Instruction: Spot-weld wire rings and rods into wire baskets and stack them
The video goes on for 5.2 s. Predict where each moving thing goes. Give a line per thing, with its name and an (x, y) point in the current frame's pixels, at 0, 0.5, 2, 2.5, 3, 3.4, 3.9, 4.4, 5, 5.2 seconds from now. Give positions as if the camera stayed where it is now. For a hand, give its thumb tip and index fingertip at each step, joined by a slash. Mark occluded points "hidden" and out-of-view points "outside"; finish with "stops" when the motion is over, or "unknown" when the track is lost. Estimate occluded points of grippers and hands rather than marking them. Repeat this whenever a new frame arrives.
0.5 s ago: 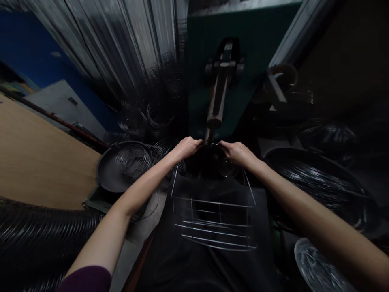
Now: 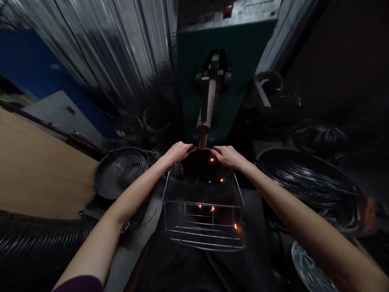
wire basket with arched handle: (204, 213) (210, 212) (197, 194) (191, 181) (186, 169) (181, 165) stops
left hand: (196, 151)/(193, 151) (197, 151)/(194, 152) (180, 194)/(179, 191) (177, 172)/(181, 172) (171, 164)/(176, 164) (167, 160)/(172, 161) (166, 158)/(171, 160) (166, 156)/(172, 158) (166, 154)/(171, 155) (165, 151)/(170, 153)
right hand: (212, 152)/(212, 156) (218, 153)/(217, 157) (315, 274)/(309, 271) (315, 269)/(313, 273) unknown

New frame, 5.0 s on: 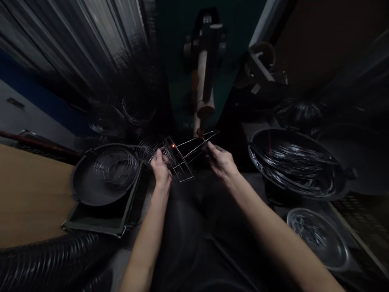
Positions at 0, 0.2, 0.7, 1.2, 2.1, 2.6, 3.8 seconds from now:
wire basket with arched handle: (178, 160) (177, 157) (175, 154) (193, 169) (193, 179) (181, 168) (179, 161)
short metal rod: hidden hidden hidden hidden hidden (255, 184) (205, 143)
left hand: (160, 147)/(166, 149) (158, 144)/(164, 146) (158, 145)/(164, 145) (175, 184)/(179, 182) (174, 179)/(182, 184) (165, 167)/(174, 172) (161, 155)/(170, 162)
right hand: (208, 143)/(210, 145) (214, 151)/(217, 153) (197, 171)/(198, 176) (205, 172)/(204, 172) (300, 237)/(314, 242) (260, 184)/(256, 182) (204, 143)/(208, 145)

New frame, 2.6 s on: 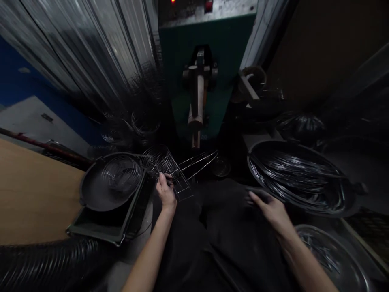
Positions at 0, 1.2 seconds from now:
short metal rod: (248, 193) (197, 152)
left hand: (161, 173)/(170, 179) (159, 163)/(167, 169)
right hand: (251, 192)/(250, 191) (197, 152)/(201, 155)

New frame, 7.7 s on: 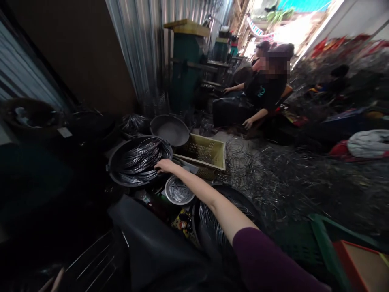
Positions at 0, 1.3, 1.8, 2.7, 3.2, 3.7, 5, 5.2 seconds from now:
right hand: (158, 172)/(155, 169) outside outside outside/(48, 273) outside/(31, 270) outside outside outside

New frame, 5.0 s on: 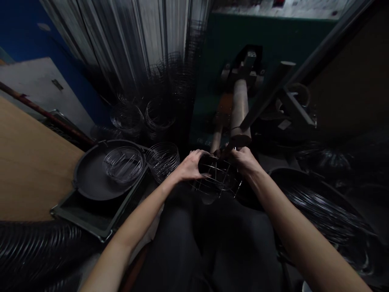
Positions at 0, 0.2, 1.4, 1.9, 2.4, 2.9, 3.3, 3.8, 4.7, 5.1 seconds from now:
wire basket with arched handle: (218, 174) (217, 175) (210, 172) (209, 171) (212, 172) (215, 188) (222, 223) (231, 271) (229, 248) (231, 255)
left hand: (209, 176)/(210, 158) (210, 176)/(210, 157) (199, 177)/(198, 156) (199, 174)/(198, 154) (198, 174)/(199, 155) (200, 196)/(204, 174) (214, 249)/(228, 238) (216, 246)/(220, 221) (268, 225)/(254, 222) (275, 224)/(257, 227)
right hand: (221, 145)/(226, 147) (220, 145)/(226, 149) (224, 138)/(226, 141) (223, 137)/(229, 140) (222, 135)/(228, 139) (239, 149)/(239, 150) (251, 197)/(252, 194) (248, 215)/(236, 204) (250, 198)/(247, 182) (232, 270)/(220, 249)

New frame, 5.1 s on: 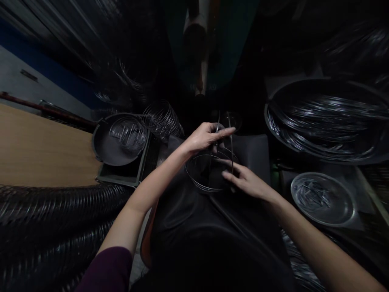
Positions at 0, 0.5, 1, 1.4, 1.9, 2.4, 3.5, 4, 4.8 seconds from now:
wire basket with arched handle: (211, 165) (213, 165) (210, 146) (201, 115) (198, 105) (198, 105) (190, 106) (197, 109) (195, 149)
left hand: (242, 126)/(233, 138) (201, 182)/(208, 168) (205, 154)/(203, 137) (199, 126)/(192, 108) (196, 117)/(185, 95) (194, 110)/(184, 86) (186, 108)/(167, 85) (188, 114)/(174, 83) (208, 115)/(211, 130)
right hand: (214, 174)/(208, 166) (215, 147)/(215, 146) (205, 120)/(213, 120) (195, 88)/(206, 90) (193, 77)/(202, 79) (192, 75)/(204, 77) (187, 70)/(201, 70) (199, 56)/(208, 57) (213, 141)/(207, 142)

